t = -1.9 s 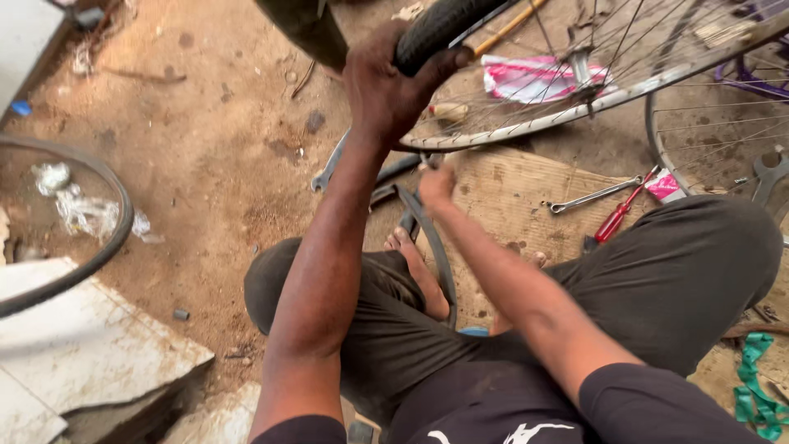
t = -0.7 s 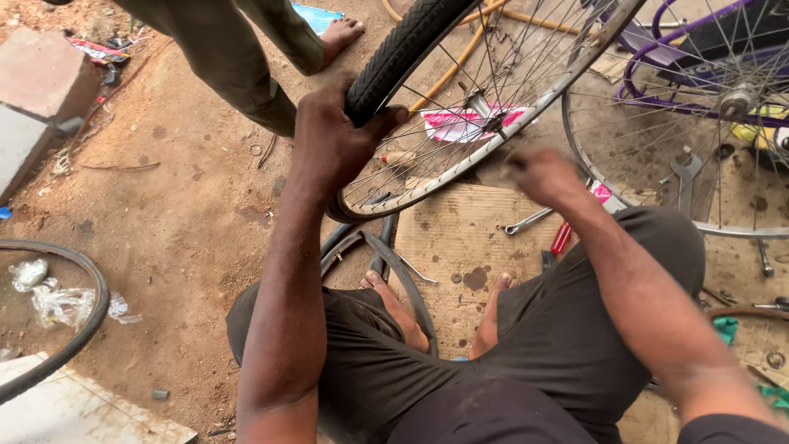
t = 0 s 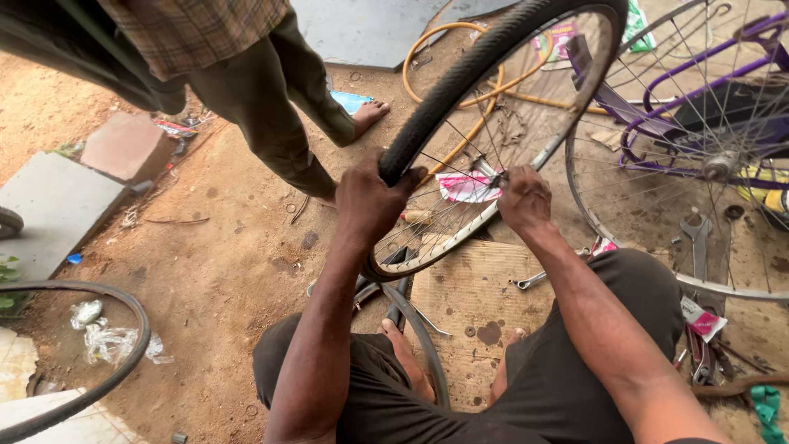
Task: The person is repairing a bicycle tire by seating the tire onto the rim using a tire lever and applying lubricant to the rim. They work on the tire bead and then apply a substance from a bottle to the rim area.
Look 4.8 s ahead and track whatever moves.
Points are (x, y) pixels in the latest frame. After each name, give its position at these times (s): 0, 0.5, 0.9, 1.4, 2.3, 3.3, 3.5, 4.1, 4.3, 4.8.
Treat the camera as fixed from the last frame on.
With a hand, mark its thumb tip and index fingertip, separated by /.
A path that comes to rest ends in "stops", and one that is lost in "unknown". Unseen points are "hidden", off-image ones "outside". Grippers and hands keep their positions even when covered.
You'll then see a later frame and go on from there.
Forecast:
bicycle wheel with black tire: (491, 154) (464, 163) (479, 158) (483, 162) (481, 168) (474, 183) (458, 197) (444, 197) stops
left hand: (423, 175)/(397, 174) (398, 162)/(372, 163) (442, 183)/(411, 185) (469, 196)/(426, 197) (459, 195)/(436, 187) (431, 180)/(437, 198) (449, 197)/(460, 192) (438, 183)/(440, 163) (442, 184)/(434, 188) (443, 182)/(441, 192)
right hand: (509, 176)/(509, 182) (611, 179)/(613, 182) (532, 183)/(532, 179) (522, 181)/(517, 179) (520, 173)/(515, 183) (508, 189)/(503, 205) (494, 200)/(494, 218) (479, 203)/(481, 210) (479, 204)/(481, 214) (481, 204)/(487, 216)

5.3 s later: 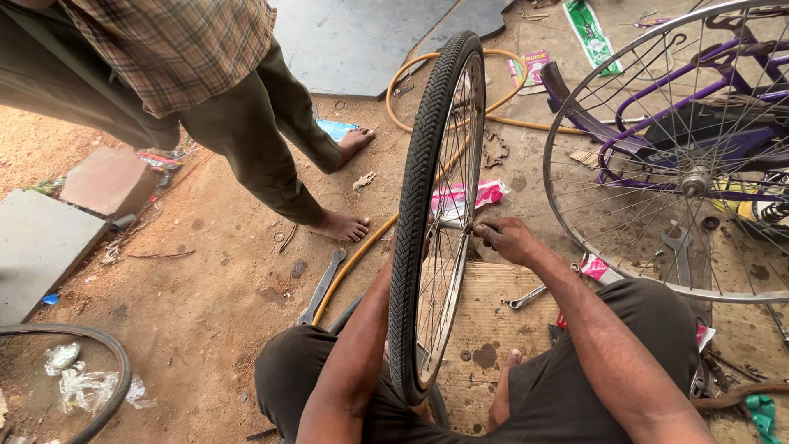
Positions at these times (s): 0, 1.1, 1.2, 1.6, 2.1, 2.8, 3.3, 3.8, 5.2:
bicycle wheel with black tire: (440, 222) (441, 222) (443, 223) (444, 227) (440, 230) (463, 232) (510, 222) (535, 249) (523, 269)
left hand: (435, 208)/(435, 220) (429, 213)/(432, 219) (429, 215)/(433, 220) (436, 218)/(437, 224) (438, 221)/(438, 221) (445, 213)/(442, 232) (466, 215)/(462, 230) (483, 234)/(477, 251) (407, 235)/(392, 245)
right hand: (472, 224)/(476, 237) (471, 216)/(475, 229) (472, 216)/(477, 227) (477, 216)/(477, 224) (480, 221)/(481, 237) (523, 201)/(514, 209) (661, 205)/(604, 169) (671, 243)/(674, 192) (563, 324)/(554, 295)

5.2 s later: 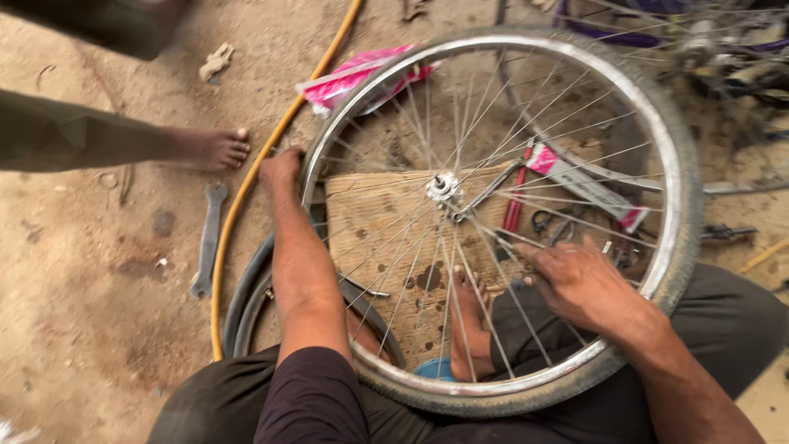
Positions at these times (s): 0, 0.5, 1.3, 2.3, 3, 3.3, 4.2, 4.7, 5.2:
bicycle wheel with black tire: (475, 210) (486, 220) (521, 279) (495, 233) (491, 232) (496, 239) (494, 229) (491, 225) (494, 231)
small oil bottle with red cap: hidden (295, 158) (584, 249) (526, 241) (508, 244) (507, 247) (510, 245) (506, 248) (511, 242)
left hand: (301, 150)/(284, 164) (306, 151)/(290, 166) (549, 166)/(523, 149) (447, 198)/(437, 191) (450, 182)/(433, 202) (416, 161)/(415, 191) (451, 182)/(433, 210) (444, 185)/(433, 192) (451, 182)/(431, 203)
right hand: (530, 284)/(516, 243) (542, 304)/(523, 259) (529, 237)/(552, 155) (498, 222)/(517, 191) (483, 225)/(499, 195) (481, 228)/(495, 199) (483, 228)/(497, 196) (482, 229)/(491, 200) (487, 222)/(498, 192)

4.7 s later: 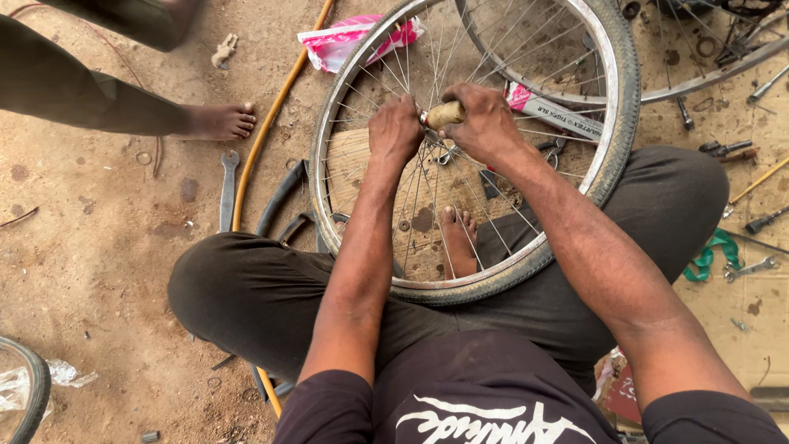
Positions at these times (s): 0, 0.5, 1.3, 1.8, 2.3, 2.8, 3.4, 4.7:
left hand: (416, 109)/(408, 119) (420, 102)/(405, 126) (420, 107)/(406, 119) (418, 108)/(410, 121) (413, 106)/(401, 119) (416, 106)/(410, 126) (399, 78)/(391, 112) (387, 67)/(386, 85)

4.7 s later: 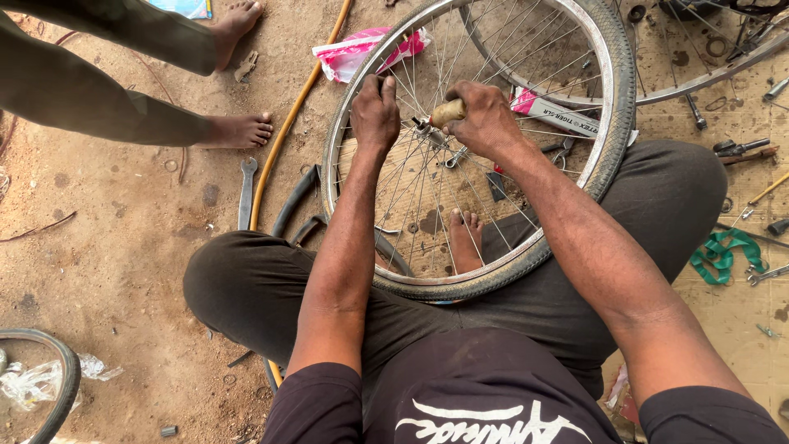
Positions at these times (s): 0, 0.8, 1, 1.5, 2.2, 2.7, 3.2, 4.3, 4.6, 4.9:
bicycle wheel with black tire: (464, 138) (456, 145) (448, 127) (342, 102) (362, 169) (362, 170) (359, 175) (361, 179) (358, 168) (359, 168)
small oil bottle with red cap: (449, 112) outside outside outside (432, 66) (404, 105) (407, 106) (388, 115) stops
left hand: (390, 74)/(390, 91) (609, 180)/(574, 142) (590, 129)/(562, 123) (163, 39)/(231, 23) (244, 249)/(234, 290) (336, 76)/(325, 84) (342, 102)/(349, 106) (370, 118)/(356, 123) (365, 121)/(351, 125) (371, 91)/(357, 94)
right hand: (445, 127)/(450, 98) outside outside outside (430, 78)/(433, 51) (402, 119)/(406, 86) (402, 121)/(404, 91) (387, 129)/(383, 97) stops

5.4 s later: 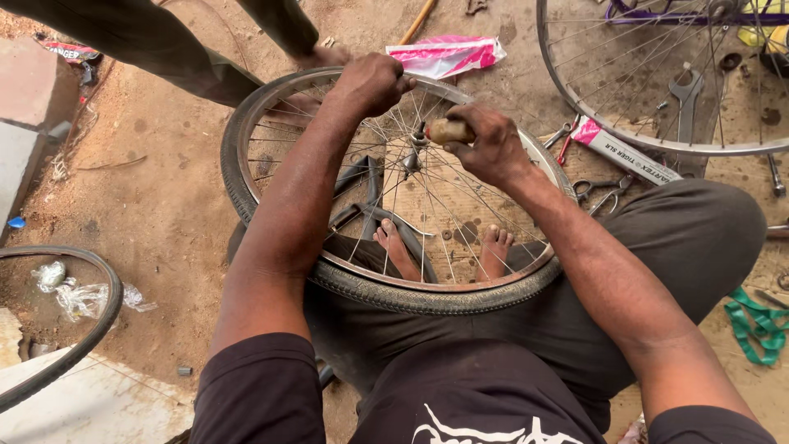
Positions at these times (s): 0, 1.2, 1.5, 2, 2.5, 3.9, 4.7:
left hand: (417, 83)/(396, 94) (419, 128)/(420, 123) (422, 125)/(422, 121) (425, 120)/(424, 116) (426, 119)/(420, 119) stops

